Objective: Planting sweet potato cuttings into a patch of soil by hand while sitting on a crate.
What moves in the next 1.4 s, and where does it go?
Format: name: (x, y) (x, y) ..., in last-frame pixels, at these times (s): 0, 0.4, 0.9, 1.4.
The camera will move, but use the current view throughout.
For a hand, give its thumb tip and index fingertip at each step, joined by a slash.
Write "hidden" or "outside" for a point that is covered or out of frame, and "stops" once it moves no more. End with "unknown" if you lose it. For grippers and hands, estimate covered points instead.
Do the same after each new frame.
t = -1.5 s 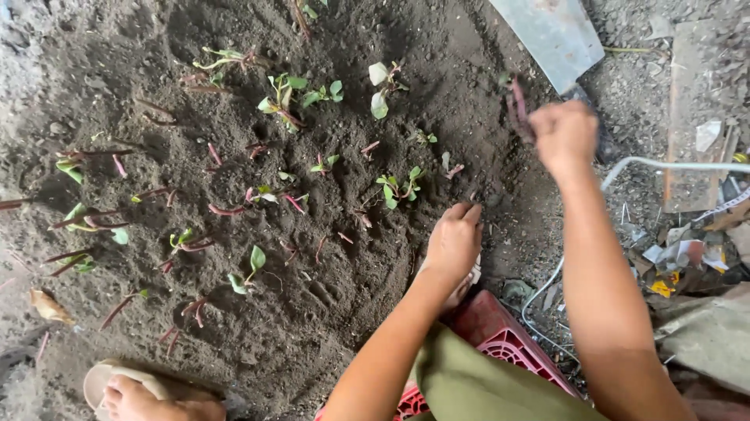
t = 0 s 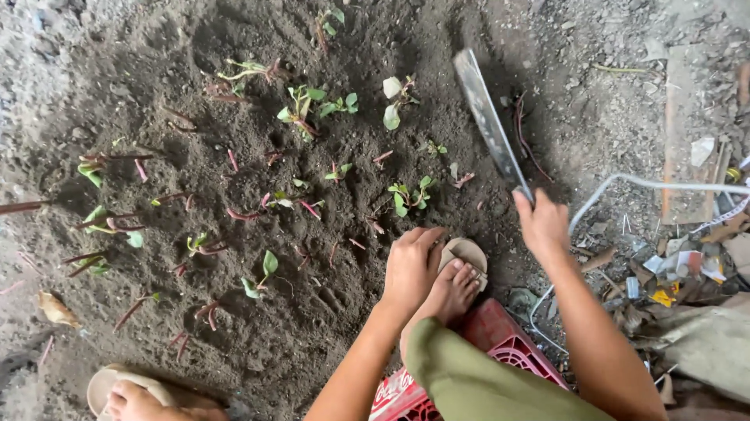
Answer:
broad-bladed machete: (492, 126) (517, 92) (516, 87) (492, 95)
right hand: (513, 191)/(523, 211) (527, 162)/(540, 179) (519, 162)/(528, 182) (510, 167)/(515, 189)

